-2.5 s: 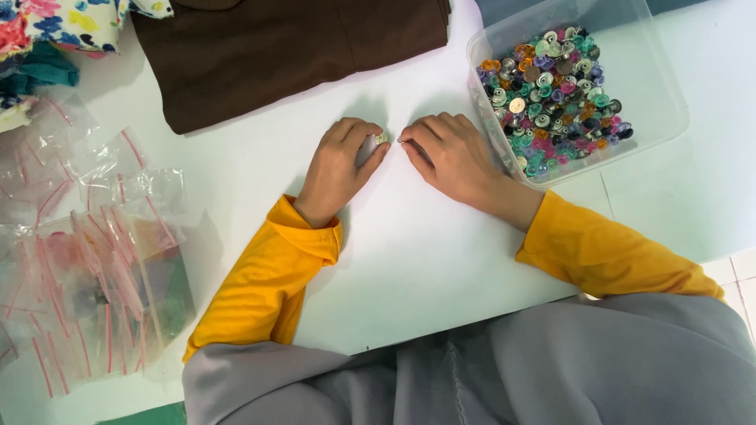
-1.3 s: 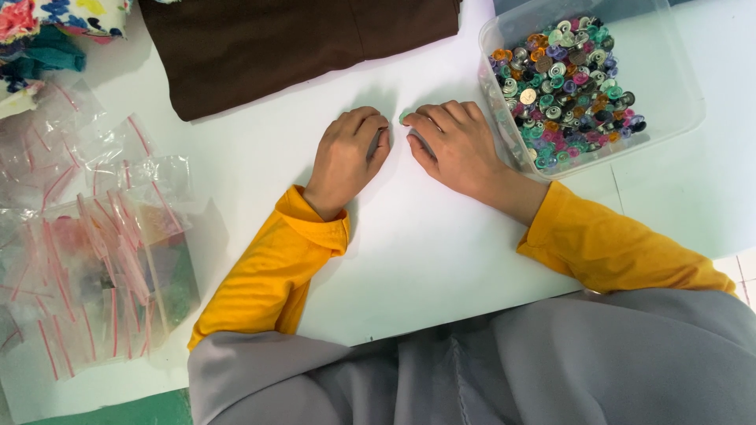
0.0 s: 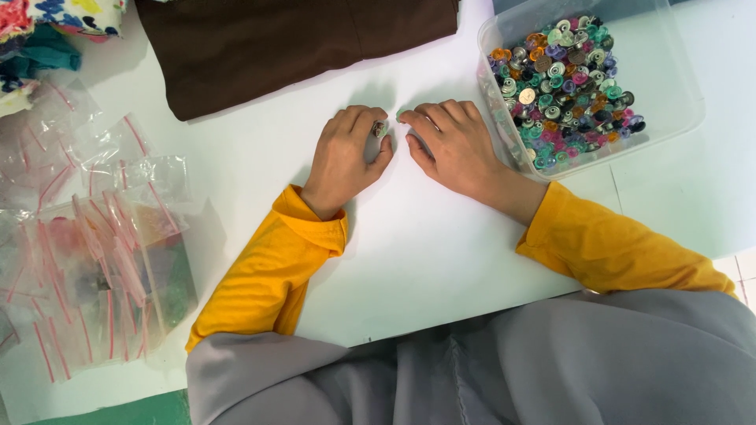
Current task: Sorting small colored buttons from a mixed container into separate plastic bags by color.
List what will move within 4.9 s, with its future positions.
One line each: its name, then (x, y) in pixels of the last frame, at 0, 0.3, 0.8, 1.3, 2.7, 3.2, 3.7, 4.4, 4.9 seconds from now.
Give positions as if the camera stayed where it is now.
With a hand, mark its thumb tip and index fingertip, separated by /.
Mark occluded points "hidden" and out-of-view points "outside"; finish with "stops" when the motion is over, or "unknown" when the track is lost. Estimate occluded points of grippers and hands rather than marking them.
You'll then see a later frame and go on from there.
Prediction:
pale green button: hidden hidden hidden hidden (579, 29) (415, 108) (303, 136) (320, 137) (318, 142)
pale green button: hidden hidden hidden hidden (591, 28) (603, 14) (399, 146) (350, 137) (350, 133)
left hand: (388, 137)/(385, 120) (388, 137)/(386, 115) (416, 146)/(417, 129) (521, 86)/(544, 95) (561, 50)/(574, 38) (407, 118)/(399, 112) (313, 136)/(304, 133) (328, 142)/(323, 141) (327, 148)/(320, 139)
right hand: (406, 135)/(402, 116) (406, 136)/(402, 115) (427, 164)/(422, 147) (587, 71)/(562, 58) (583, 41)/(593, 20) (599, 16)/(611, 6) (397, 153)/(408, 148) (342, 146)/(357, 136) (356, 135)/(355, 135)

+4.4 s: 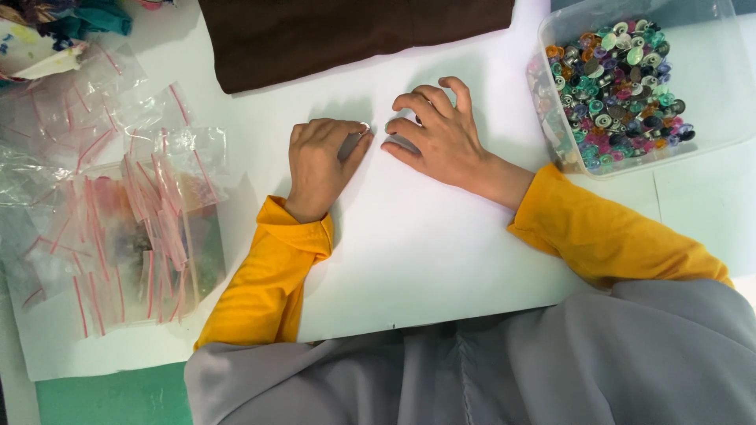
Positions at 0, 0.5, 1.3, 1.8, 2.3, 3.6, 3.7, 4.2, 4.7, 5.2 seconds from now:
left hand: (366, 134)/(362, 132) (365, 139)/(359, 130) (364, 141)/(357, 123) (365, 141)/(357, 121) (365, 141)/(357, 124) (373, 147)/(369, 129) (388, 156)/(386, 136) (563, 139)/(575, 113) (547, 92)/(574, 56) (555, 75)/(583, 63)
right hand: (380, 139)/(396, 130) (396, 129)/(395, 129) (422, 126)/(429, 107) (424, 119)/(426, 118) (428, 121)/(434, 103) (445, 131)/(448, 119) (440, 160)/(439, 146) (618, 66)/(609, 40) (624, 87)/(622, 43) (644, 60)/(641, 36)

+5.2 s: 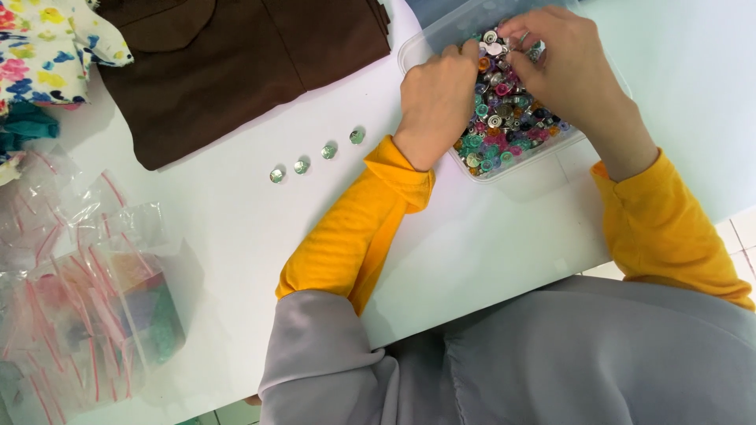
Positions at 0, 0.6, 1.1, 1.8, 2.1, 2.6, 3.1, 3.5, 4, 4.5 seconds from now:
pale green button: hidden hidden hidden (469, 50) (368, 140) (329, 183) (330, 172) (333, 165) stops
pale green button: hidden hidden (502, 49) (491, 50) (432, 120) (366, 177) (376, 150) (373, 146) stops
left hand: (447, 83)/(465, 67) (457, 80)/(468, 73) (489, 63)/(492, 20) (458, 67)/(465, 60) (364, 150)/(367, 149) (327, 186)/(328, 190) (329, 181)/(334, 183) (329, 179)/(333, 175) stops
right hand: (514, 54)/(502, 35) (508, 73)/(495, 56) (499, 52)/(490, 42) (489, 58)/(497, 49) (427, 121)/(433, 138) (361, 180)/(359, 186) (372, 163)/(366, 160) (370, 166)/(362, 157) stops

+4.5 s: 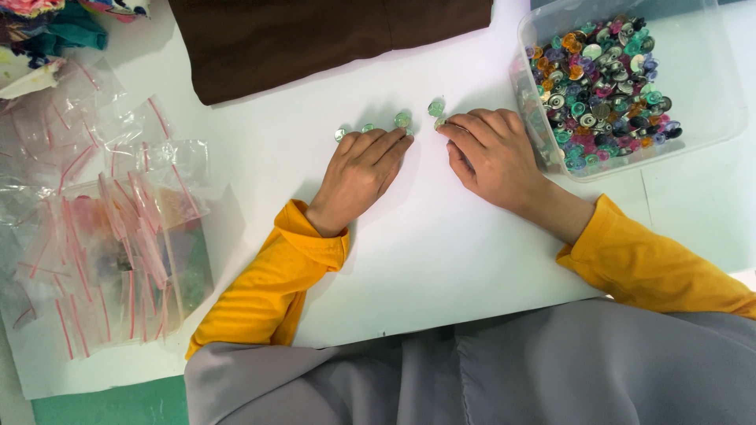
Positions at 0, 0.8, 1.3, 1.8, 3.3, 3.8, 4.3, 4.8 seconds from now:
left hand: (398, 150)/(409, 141) (399, 150)/(410, 141) (423, 148)/(434, 141) (572, 60)/(607, 51) (621, 46)/(629, 35) (613, 48)/(624, 43) (625, 58)/(654, 38) (614, 21)/(636, 6)
right hand: (447, 143)/(440, 128) (448, 141)/(441, 128) (471, 153)/(442, 150) (632, 62)/(621, 44) (644, 32)/(623, 49) (661, 22)/(620, 24) (640, 43)/(628, 54) (665, 27)/(634, 11)

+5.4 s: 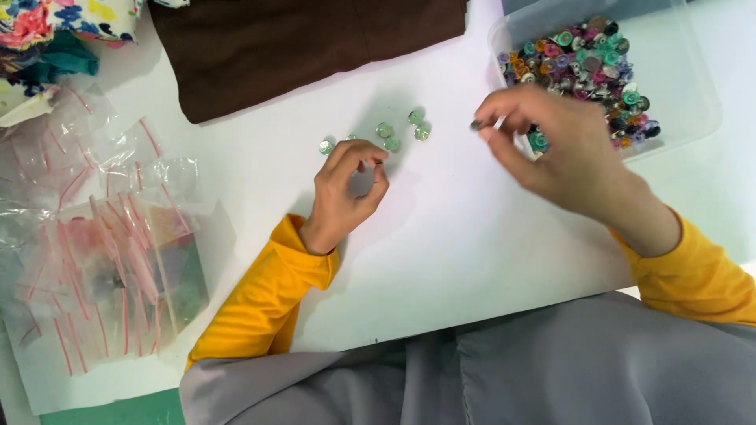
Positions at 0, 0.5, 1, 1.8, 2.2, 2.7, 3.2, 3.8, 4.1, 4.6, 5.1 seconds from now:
pale green button: (380, 161) (336, 180) (336, 174) (330, 166) (330, 163) stops
pale green button: (476, 125) (373, 188) (372, 175) (360, 156) (358, 154) (359, 155) (357, 155) (363, 153) stops
left hand: (376, 165)/(385, 159) (336, 187)/(334, 176) (335, 180)/(327, 176) (326, 174)/(323, 171) (327, 171)/(324, 169) (330, 175)/(324, 169) (332, 177)/(326, 166) (361, 198)/(356, 196) (416, 186)/(416, 174) (548, 119)/(566, 109) (521, 141)/(546, 121)
right hand: (483, 133)/(481, 122) (373, 190)/(374, 181) (371, 183)/(370, 179) (366, 157)/(364, 161) (366, 158)/(363, 160) (364, 161)/(360, 158) (363, 161)/(359, 157) (387, 193)/(388, 187) (441, 178)/(433, 157) (607, 143)/(591, 78) (578, 134)/(576, 71)

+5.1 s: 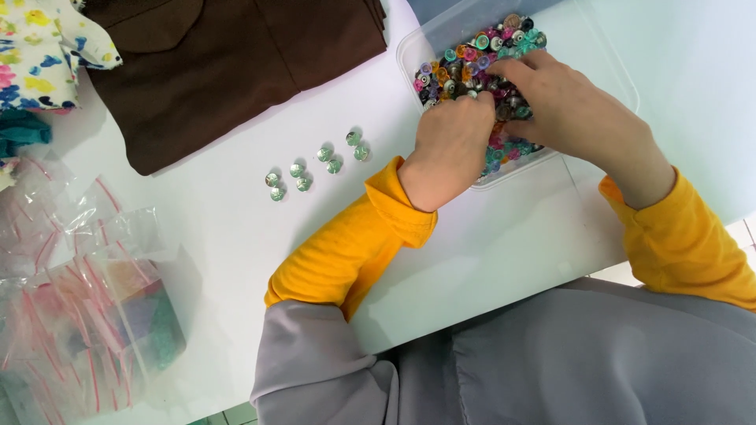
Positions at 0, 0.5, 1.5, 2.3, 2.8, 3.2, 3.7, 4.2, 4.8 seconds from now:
pale green button: hidden hidden hidden hidden (487, 74) (378, 171) (242, 207) (249, 199) (251, 199)
pale green button: hidden (506, 84) (512, 76) (514, 70) (519, 66) (470, 83) (257, 175) (249, 184) (250, 185)
left hand: (460, 143)/(478, 121) (447, 100)/(469, 91) (455, 98)/(472, 97) (456, 102)/(473, 111) (493, 84)/(500, 68) (378, 179)/(374, 168) (234, 212)/(241, 197) (247, 203)/(246, 201) (214, 199)/(194, 182)
right hand: (506, 131)/(493, 71) (514, 91)/(500, 84) (520, 70)/(512, 89) (515, 70)/(511, 67) (530, 66)/(513, 64) (487, 77)/(472, 72) (267, 165)/(262, 168) (251, 168)/(255, 183) (246, 165)/(248, 169)

